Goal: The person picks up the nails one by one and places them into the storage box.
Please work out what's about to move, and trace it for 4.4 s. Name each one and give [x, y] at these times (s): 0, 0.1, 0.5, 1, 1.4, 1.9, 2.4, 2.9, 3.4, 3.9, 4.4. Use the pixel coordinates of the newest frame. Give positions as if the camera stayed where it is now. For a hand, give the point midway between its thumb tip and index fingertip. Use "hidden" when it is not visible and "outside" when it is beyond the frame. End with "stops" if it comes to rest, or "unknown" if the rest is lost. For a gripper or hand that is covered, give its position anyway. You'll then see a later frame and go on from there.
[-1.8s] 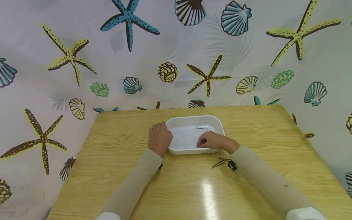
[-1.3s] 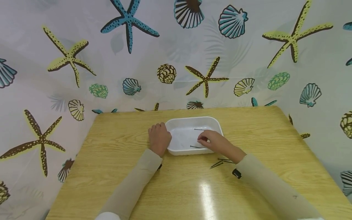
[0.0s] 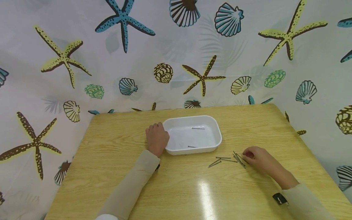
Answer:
thin metal nail: [239, 156] [239, 156] [239, 156] [239, 157] [239, 155] [240, 152] [235, 143] [221, 138] [212, 138] [203, 139] [197, 141]
right hand: [241, 154] [241, 155] [241, 157] [239, 157] [239, 156] [240, 153] [235, 144] [223, 140] [214, 140] [206, 139] [200, 141]

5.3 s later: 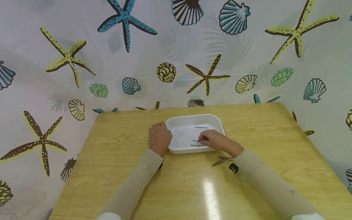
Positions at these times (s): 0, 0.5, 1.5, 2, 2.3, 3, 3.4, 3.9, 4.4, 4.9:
right hand: [200, 141] [199, 142] [198, 143] [198, 139] [197, 135] [218, 137] [231, 144] [239, 150] [239, 155] [237, 155]

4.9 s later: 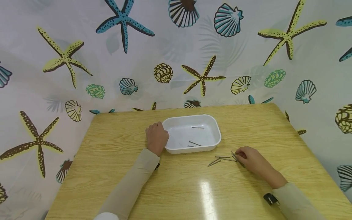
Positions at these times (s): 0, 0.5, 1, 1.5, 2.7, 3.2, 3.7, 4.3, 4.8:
thin metal nail: [234, 155] [233, 155] [232, 154] [234, 152] [226, 143] [219, 137] [211, 134] [203, 131] [198, 135]
right hand: [233, 153] [233, 153] [232, 154] [232, 152] [225, 143] [217, 137] [210, 134] [202, 131] [197, 134]

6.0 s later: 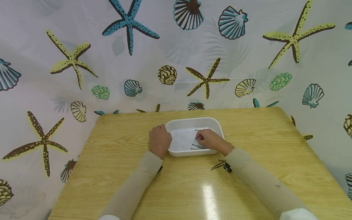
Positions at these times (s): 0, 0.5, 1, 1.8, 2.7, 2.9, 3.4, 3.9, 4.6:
right hand: [198, 139] [198, 140] [198, 141] [199, 137] [228, 152] [234, 153] [234, 155] [234, 156] [233, 159]

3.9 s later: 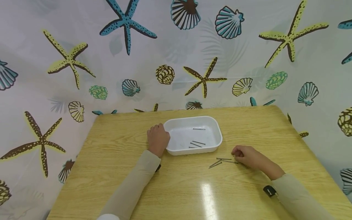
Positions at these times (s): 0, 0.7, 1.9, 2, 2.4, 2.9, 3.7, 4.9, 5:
thin metal nail: hidden hidden [238, 164] [239, 164] [240, 160] [240, 151] [235, 152] [231, 141] [229, 140]
right hand: [231, 154] [230, 157] [231, 155] [232, 154] [236, 148] [242, 145] [237, 152] [234, 142] [232, 142]

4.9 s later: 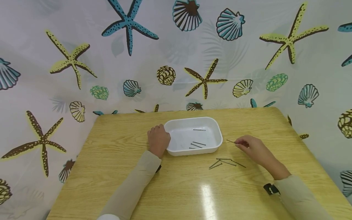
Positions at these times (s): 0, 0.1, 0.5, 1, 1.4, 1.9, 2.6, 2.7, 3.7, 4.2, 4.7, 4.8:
thin metal nail: [232, 142] [230, 141] [221, 137] [210, 137] [203, 138] [199, 138] [197, 139] stops
right hand: [234, 143] [232, 143] [224, 139] [214, 138] [207, 138] [202, 138] [199, 139] [199, 139] [200, 140] [199, 140] [199, 137] [198, 136]

